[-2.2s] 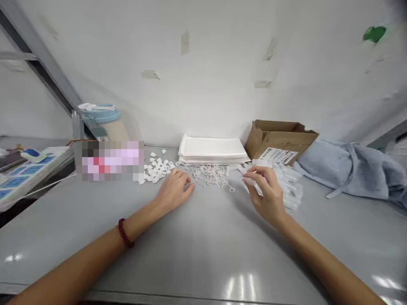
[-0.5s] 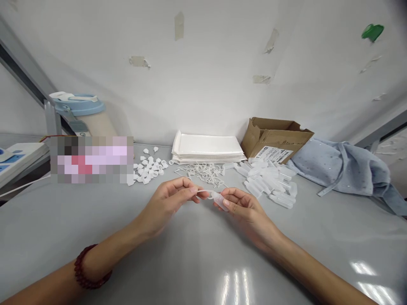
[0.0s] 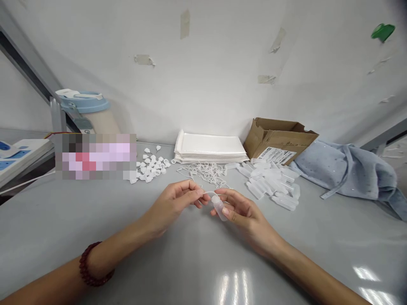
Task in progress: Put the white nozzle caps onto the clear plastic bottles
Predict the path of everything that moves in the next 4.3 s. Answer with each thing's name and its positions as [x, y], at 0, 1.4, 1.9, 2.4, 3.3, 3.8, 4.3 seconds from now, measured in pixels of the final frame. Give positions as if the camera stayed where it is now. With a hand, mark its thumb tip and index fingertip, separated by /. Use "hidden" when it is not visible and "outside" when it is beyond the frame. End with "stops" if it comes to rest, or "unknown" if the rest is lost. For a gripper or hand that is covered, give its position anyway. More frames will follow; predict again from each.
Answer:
small clear plastic bottle: [219, 208] [216, 214] [216, 213] [218, 216] [148, 200] [123, 209] [125, 207]
white nozzle cap with thin tether: [207, 193] [214, 191] [217, 190] [218, 192] [157, 178] [140, 189] [141, 186]
left hand: [203, 191]/[206, 201] [213, 218]/[222, 203] [213, 218]/[223, 203] [215, 219]/[222, 204] [152, 210]/[157, 189] [126, 217]/[135, 199] [128, 214]/[138, 186]
right hand: [223, 208]/[215, 194] [217, 212]/[211, 204] [216, 212]/[207, 202] [216, 212]/[207, 200] [217, 213]/[210, 209] [215, 213]/[209, 212] [213, 215]/[207, 214]

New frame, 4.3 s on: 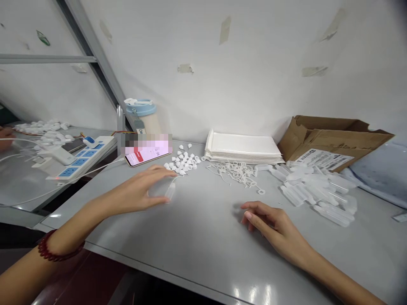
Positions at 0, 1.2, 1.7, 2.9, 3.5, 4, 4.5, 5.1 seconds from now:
small clear plastic bottle: hidden hidden hidden [256, 205] [252, 213] [255, 209] stops
white nozzle cap with thin tether: hidden hidden hidden [241, 188] [247, 192] [251, 192] [255, 191] [258, 193]
left hand: [170, 198]/[177, 177] [207, 176]/[208, 182] [204, 173]/[203, 179] [241, 195]/[243, 198] [240, 199]/[245, 202] [243, 205]/[261, 205] [251, 202]/[254, 202] [255, 204]/[253, 205]
right hand: [244, 212]/[237, 211] [283, 184]/[275, 177] [292, 182]/[283, 175] [255, 209]/[256, 190] [250, 217]/[248, 195] [255, 214]/[248, 201] [260, 213]/[253, 205] [260, 213]/[255, 206]

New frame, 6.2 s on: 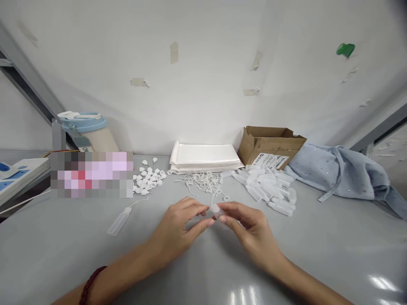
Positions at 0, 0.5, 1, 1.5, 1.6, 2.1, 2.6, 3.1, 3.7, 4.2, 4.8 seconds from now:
small clear plastic bottle: [216, 212] [218, 214] [216, 226] [201, 235] [193, 241] [199, 236] [205, 234] [202, 233] [161, 233] [123, 222] [125, 222]
white nozzle cap with thin tether: [213, 198] [215, 198] [213, 201] [203, 203] [196, 205] [202, 203] [207, 202] [203, 202] [172, 209] [139, 201] [141, 201]
left hand: [209, 220]/[211, 216] [218, 233]/[219, 208] [215, 232]/[218, 215] [197, 242]/[203, 220] [188, 250]/[195, 223] [195, 246]/[198, 228] [199, 244]/[202, 224] [198, 246]/[202, 227] [160, 244]/[168, 217] [118, 234]/[135, 209] [116, 236]/[136, 205]
right hand: [219, 217]/[214, 211] [219, 216]/[218, 213] [214, 219]/[212, 214] [209, 227]/[207, 218] [205, 232]/[202, 218] [199, 241]/[195, 217] [204, 240]/[199, 221] [200, 237]/[193, 219] [192, 249]/[182, 241] [192, 243]/[184, 242] [193, 244]/[185, 241]

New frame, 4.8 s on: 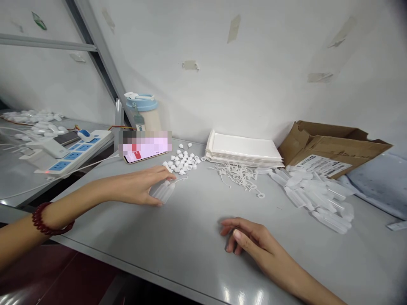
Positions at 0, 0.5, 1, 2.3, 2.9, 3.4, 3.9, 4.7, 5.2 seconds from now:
right hand: [232, 228]/[218, 223] [231, 227]/[218, 224] [231, 228]/[218, 227] [231, 228]/[219, 227] [230, 229]/[219, 227] [231, 230]/[219, 230] [231, 230]/[220, 230] [164, 213]/[174, 179] [165, 205]/[169, 184]

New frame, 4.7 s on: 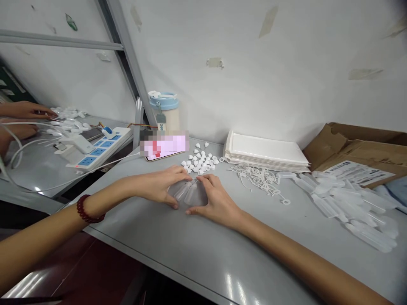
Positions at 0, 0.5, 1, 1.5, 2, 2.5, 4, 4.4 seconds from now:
left hand: [179, 208]/[194, 182] [186, 204]/[195, 186] [186, 202]/[193, 186] [184, 202]/[188, 183] [184, 203]/[191, 180] [182, 206]/[190, 181] [238, 180]/[241, 183] [240, 181]/[242, 180]
right hand: [186, 213]/[193, 179] [187, 206]/[189, 184] [185, 204]/[187, 186] [186, 209]/[189, 184] [185, 211]/[187, 186] [184, 208]/[189, 183] [319, 203]/[310, 193] [318, 205]/[307, 196]

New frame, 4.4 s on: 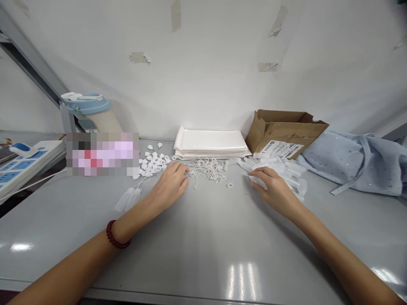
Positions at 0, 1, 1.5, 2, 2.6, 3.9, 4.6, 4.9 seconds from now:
small clear plastic bottle: hidden [259, 183] [233, 199] [224, 212] [229, 208] [225, 212] stops
white nozzle cap with thin tether: [194, 178] [192, 173] [202, 177] [213, 195] [229, 189] [227, 186] [227, 189] [227, 190]
left hand: [187, 176]/[190, 175] [191, 170]/[191, 177] [200, 177]/[202, 179] [207, 204]/[212, 207] [213, 210]/[221, 206] [228, 224]/[227, 199] [229, 223]/[233, 206] [226, 223]/[232, 207]
right hand: [253, 182]/[247, 177] [253, 181]/[246, 175] [234, 198]/[230, 189] [224, 212]/[221, 196] [227, 207]/[228, 199] [231, 206]/[218, 197] [226, 210]/[225, 207] [223, 211]/[225, 198]

